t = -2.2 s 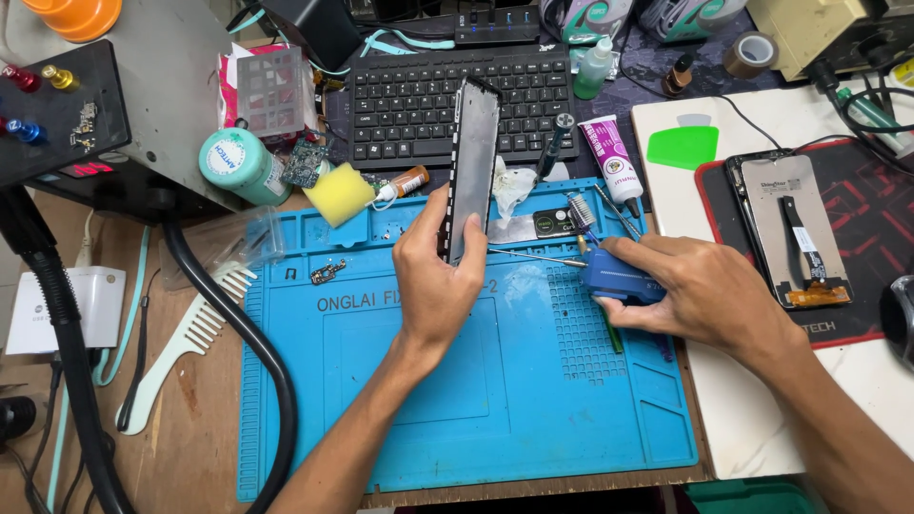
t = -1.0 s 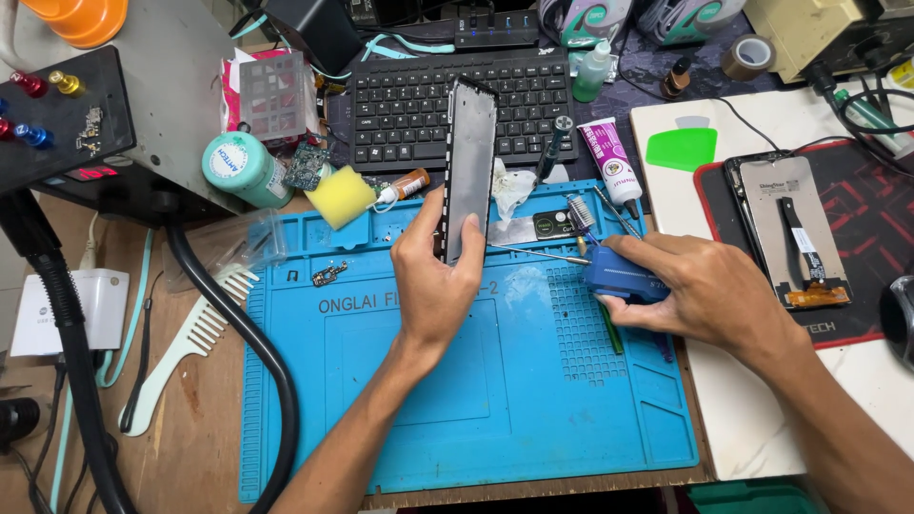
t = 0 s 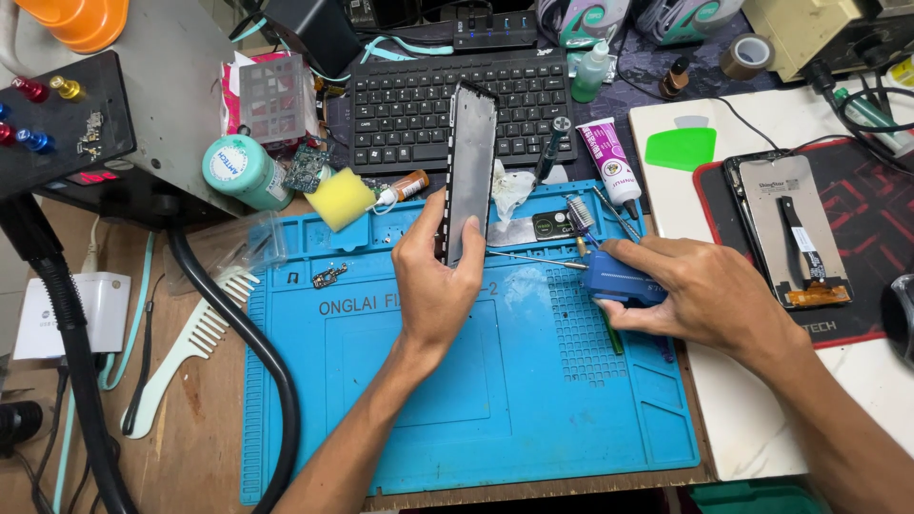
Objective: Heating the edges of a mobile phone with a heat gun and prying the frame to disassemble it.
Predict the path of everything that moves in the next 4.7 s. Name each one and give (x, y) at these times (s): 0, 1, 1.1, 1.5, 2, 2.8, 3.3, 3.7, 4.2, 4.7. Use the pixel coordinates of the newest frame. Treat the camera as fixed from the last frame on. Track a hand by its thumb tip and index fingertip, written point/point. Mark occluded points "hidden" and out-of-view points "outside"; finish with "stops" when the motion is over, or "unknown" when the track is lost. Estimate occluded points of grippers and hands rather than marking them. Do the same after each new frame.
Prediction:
phone frame with silver plate: (470, 171) (474, 173) (475, 175) (473, 174) (457, 173) (445, 176) (439, 180) (443, 176) (460, 178) (469, 177)
left hand: (469, 219)/(474, 207) (473, 222)/(479, 196) (474, 222)/(481, 200) (472, 223)/(477, 199) (463, 214)/(467, 196) (454, 210)/(448, 178) (448, 206)/(440, 180) (452, 209)/(448, 189) (466, 217)/(467, 189) (474, 218)/(476, 193)

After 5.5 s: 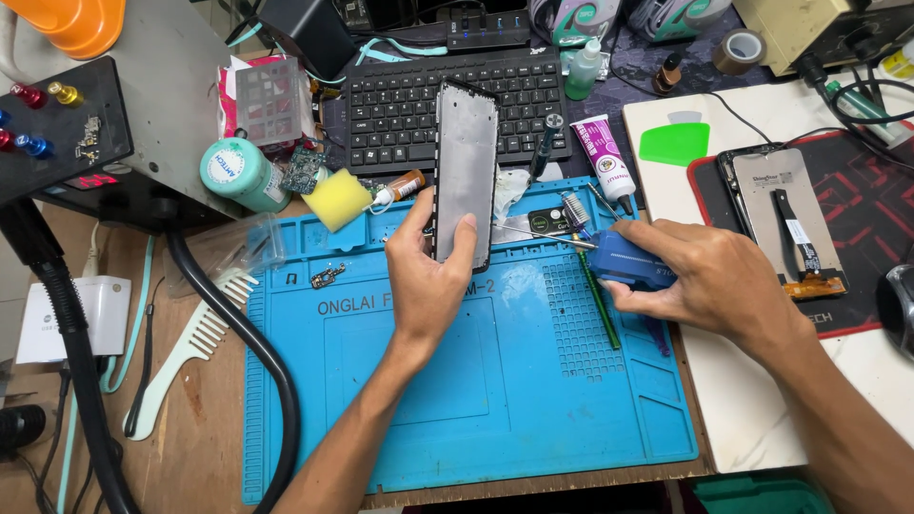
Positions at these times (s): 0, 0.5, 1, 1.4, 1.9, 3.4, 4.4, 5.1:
phone frame with silver plate: (466, 174) (462, 174) (449, 173) (450, 173) (446, 172) (485, 258) (485, 266) (485, 266)
blue rotary glue remover tool: (631, 260) (629, 267) (625, 277) (625, 279) (629, 266) (638, 270) stops
left hand: (468, 217)/(474, 199) (468, 215)/(471, 189) (457, 210)/(459, 186) (458, 211)/(459, 187) (457, 207)/(451, 177) (476, 285)/(450, 248) (486, 240)/(486, 247) (486, 235)/(482, 242)
right hand: (609, 288)/(618, 235) (605, 299)/(612, 242) (603, 308)/(610, 256) (607, 309)/(609, 257) (604, 294)/(612, 242) (618, 297)/(616, 241) (613, 293)/(616, 232) (615, 294)/(615, 233)

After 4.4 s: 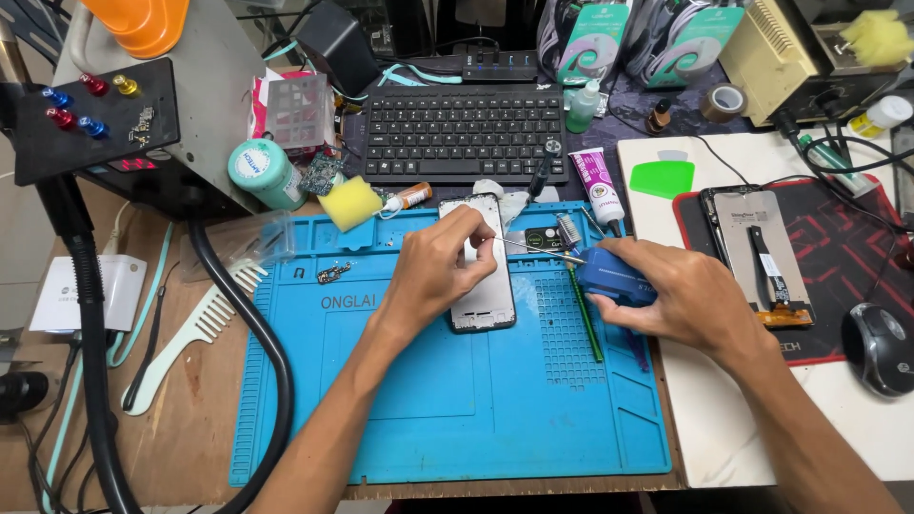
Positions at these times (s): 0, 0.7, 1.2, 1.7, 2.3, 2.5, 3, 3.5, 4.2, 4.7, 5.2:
blue rotary glue remover tool: (618, 277) (618, 278) (617, 282) (619, 286) (618, 289) (618, 287) (625, 281) (620, 284) (635, 263) (675, 234) (679, 244)
left hand: (482, 244)/(481, 249) (482, 237)/(478, 244) (498, 255)/(488, 256) (500, 269)/(481, 267) (494, 276)/(473, 275) (494, 278)/(472, 278) (506, 274)/(487, 265) (496, 275)/(477, 276) (393, 229)/(418, 220) (416, 223)/(413, 225) (477, 230)/(442, 240)
right hand: (595, 303)/(600, 246) (597, 304)/(599, 247) (595, 308)/(597, 252) (598, 310)/(597, 257) (600, 307)/(593, 258) (597, 310)/(595, 260) (604, 305)/(603, 252) (599, 310)/(599, 256) (611, 289)/(616, 237) (641, 246)/(675, 199) (648, 224)/(687, 194)

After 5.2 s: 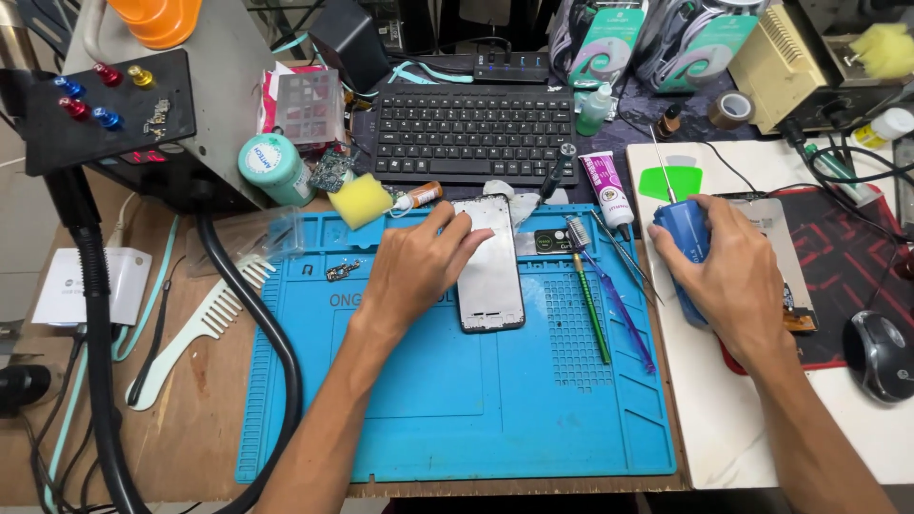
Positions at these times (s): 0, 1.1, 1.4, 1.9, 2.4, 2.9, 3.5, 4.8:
phone frame with silver plate: (487, 266) (487, 266) (487, 266) (487, 266) (487, 266) (484, 252) (475, 285) (490, 284)
black heat gun with hose: (59, 168) (59, 168) (59, 168) (73, 156) outside (105, 192) (246, 211) (436, 209)
left hand: (489, 232)/(454, 241) (129, 189)/(209, 227) (78, 241)/(117, 231) (56, 237)/(124, 214) outside/(16, 183) outside/(29, 257) (77, 305)/(176, 210) (469, 163)/(460, 234)
right hand: (657, 229)/(696, 201) (335, 380)/(326, 348) (340, 372)/(333, 347) (338, 385)/(329, 358) (327, 404)/(317, 373) (427, 345)/(436, 300) (519, 327)/(483, 281) (529, 311)/(526, 295)

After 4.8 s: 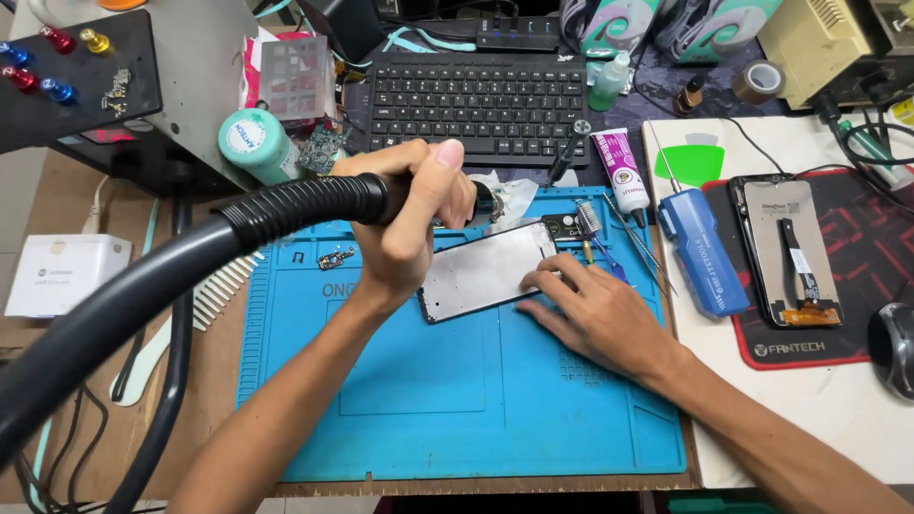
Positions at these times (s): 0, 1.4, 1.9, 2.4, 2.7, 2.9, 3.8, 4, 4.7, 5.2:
black heat gun with hose: (421, 197) (435, 216) (441, 210) (433, 206) (431, 207) (435, 210) (438, 209) (434, 209) (443, 213) (434, 211)
left hand: (459, 143)/(450, 225) (477, 169)/(460, 245) (472, 152)/(459, 231) (468, 150)/(457, 226) (475, 152)/(459, 230) (482, 156)/(463, 236) (482, 153)/(463, 234) (477, 154)/(459, 233) (482, 158)/(466, 235) (475, 154)/(459, 230)
right hand: (527, 303)/(525, 286) (543, 288)/(534, 270) (537, 286)/(529, 275) (539, 285)/(532, 277) stops

